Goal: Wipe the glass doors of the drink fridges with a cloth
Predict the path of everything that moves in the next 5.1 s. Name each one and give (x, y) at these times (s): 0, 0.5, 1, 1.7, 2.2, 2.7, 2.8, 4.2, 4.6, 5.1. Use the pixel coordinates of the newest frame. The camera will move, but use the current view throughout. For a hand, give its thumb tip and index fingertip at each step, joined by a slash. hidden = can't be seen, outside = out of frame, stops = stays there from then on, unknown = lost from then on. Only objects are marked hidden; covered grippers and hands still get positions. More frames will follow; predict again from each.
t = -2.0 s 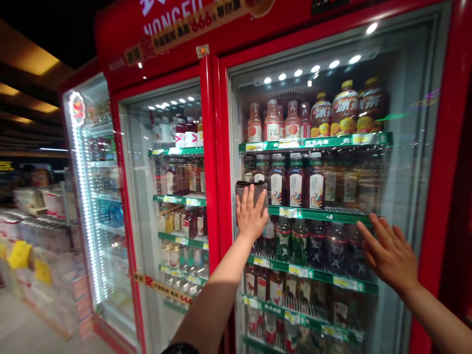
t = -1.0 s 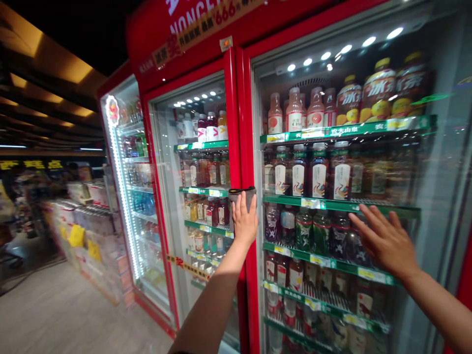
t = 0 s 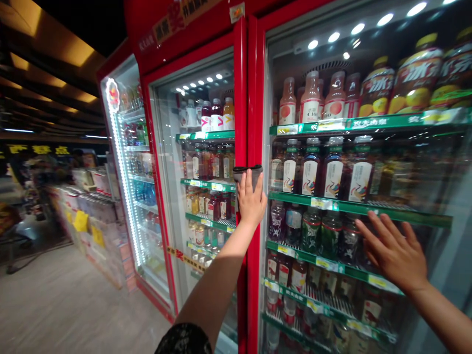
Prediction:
dark gray cloth: (249, 184) (266, 205) (269, 202) (299, 225) (313, 216) (347, 207) (335, 231) outside outside outside
left hand: (261, 195)/(263, 177) (274, 220)/(279, 201) (286, 212)/(280, 194) (311, 237)/(322, 224) (327, 230)/(343, 216) (361, 227)/(383, 211) (350, 253)/(375, 246) outside outside outside
right hand: (361, 243)/(358, 223) (362, 242)/(359, 223) (362, 242)/(359, 222) (360, 238)/(359, 219) (391, 255)/(374, 235) (431, 268)/(402, 246) (439, 274)/(410, 250) outside outside outside

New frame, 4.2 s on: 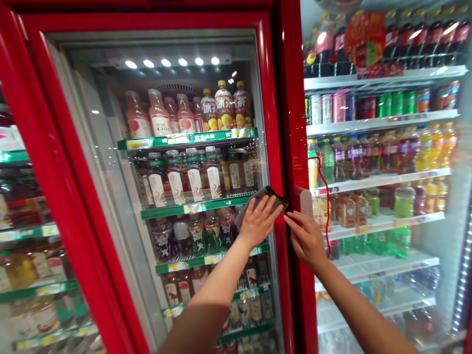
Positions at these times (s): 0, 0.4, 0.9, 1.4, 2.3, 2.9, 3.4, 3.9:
dark gray cloth: (262, 208) (268, 199) (270, 204) (255, 215) (190, 232) (170, 255) (150, 273) (141, 283)
left hand: (269, 226)/(281, 210) (276, 215)/(287, 200) (279, 224)/(290, 208) (268, 233)/(275, 217) (208, 244)/(206, 228) (191, 255)/(183, 239) (173, 267)/(160, 251) (159, 277)/(145, 262)
right hand: (294, 232)/(285, 216) (301, 237)/(287, 222) (306, 241)/(294, 226) (300, 245)/(287, 233) (262, 251)/(246, 242) (239, 254)/(223, 248) (241, 258)/(225, 252) (240, 261)/(227, 255)

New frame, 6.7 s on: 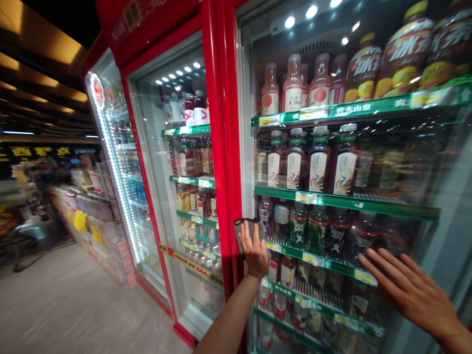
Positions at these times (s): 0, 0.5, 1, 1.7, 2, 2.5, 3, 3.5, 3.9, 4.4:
dark gray cloth: (250, 236) (261, 245) (279, 240) (319, 237) (326, 263) (404, 277) (396, 306) (399, 302) (410, 328) (450, 341)
left hand: (261, 242)/(257, 227) (272, 253)/(270, 238) (295, 250)/(289, 232) (330, 252)/(335, 232) (338, 276)/(368, 275) (389, 287)/(391, 254) (338, 277)/(368, 274) (335, 285)/(349, 271) stops
right hand: (377, 282)/(363, 263) (377, 278)/(363, 259) (383, 272)/(368, 258) (396, 280)/(376, 261) (449, 326)/(412, 298) (435, 319)/(429, 288) (388, 318)/(373, 289) (381, 314)/(377, 286) (391, 327)/(401, 302) (421, 320)/(457, 313)

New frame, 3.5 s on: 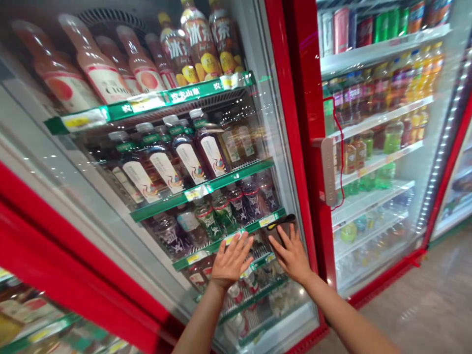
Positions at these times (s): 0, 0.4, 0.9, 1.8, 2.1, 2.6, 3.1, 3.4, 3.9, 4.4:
dark gray cloth: (283, 234) (293, 244) (304, 235) (292, 251) (297, 233) (297, 240) (291, 238) (295, 256) (266, 269) (245, 278)
left hand: (252, 257)/(252, 240) (253, 256)/(253, 238) (252, 254)/(252, 237) (252, 256)/(252, 238) (251, 257)/(253, 240) (223, 307)/(229, 290) (231, 307)/(228, 298) (234, 308)/(231, 301) stops
right hand: (281, 249)/(270, 235) (288, 251)/(283, 234) (294, 234)/(300, 219) (294, 261)/(281, 251) (287, 242)/(284, 230) (288, 246)/(285, 238) (286, 246)/(279, 242) (292, 257)/(287, 255) (265, 274)/(255, 270) (246, 283)/(234, 280)

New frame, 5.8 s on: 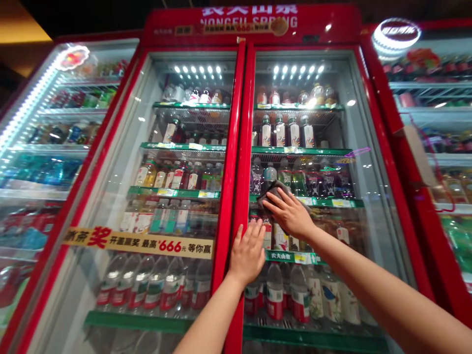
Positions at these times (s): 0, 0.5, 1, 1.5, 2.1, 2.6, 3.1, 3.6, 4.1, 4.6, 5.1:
dark gray cloth: (274, 199) (260, 195) (259, 193) (247, 184) (247, 162) (263, 183) (264, 188) (300, 201) (302, 204) (330, 212) (346, 217)
left hand: (264, 249)/(265, 226) (257, 255)/(258, 232) (255, 255)/(256, 233) (252, 255)/(254, 235) (250, 254)/(255, 234) (257, 254)/(255, 233) (258, 256)/(255, 233) (257, 254)/(256, 232) (256, 252)/(257, 231) (277, 254)/(278, 229) (307, 236)/(308, 211)
right hand: (275, 209)/(264, 198) (256, 206)/(247, 195) (254, 206)/(244, 196) (250, 194)/(234, 187) (249, 173)/(237, 164) (259, 199)/(250, 187) (263, 209)/(253, 197) (291, 217)/(284, 200) (287, 217)/(283, 199) (312, 220)/(309, 199) (338, 222)/(328, 207)

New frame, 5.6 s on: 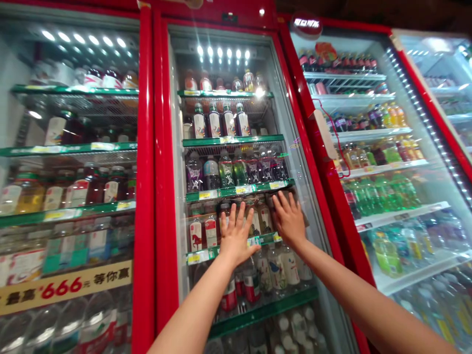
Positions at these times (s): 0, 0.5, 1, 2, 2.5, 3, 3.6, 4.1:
dark gray cloth: (284, 206) (306, 205) (321, 198) (330, 225) (323, 217) (312, 212) (294, 207) (290, 212)
right hand: (276, 210)/(271, 193) (298, 208)/(294, 191) (313, 194)/(315, 179) (324, 226)/(323, 209) (314, 221)/(309, 206) (302, 220)/(296, 205) (287, 216)/(282, 200) (281, 218)/(276, 203)

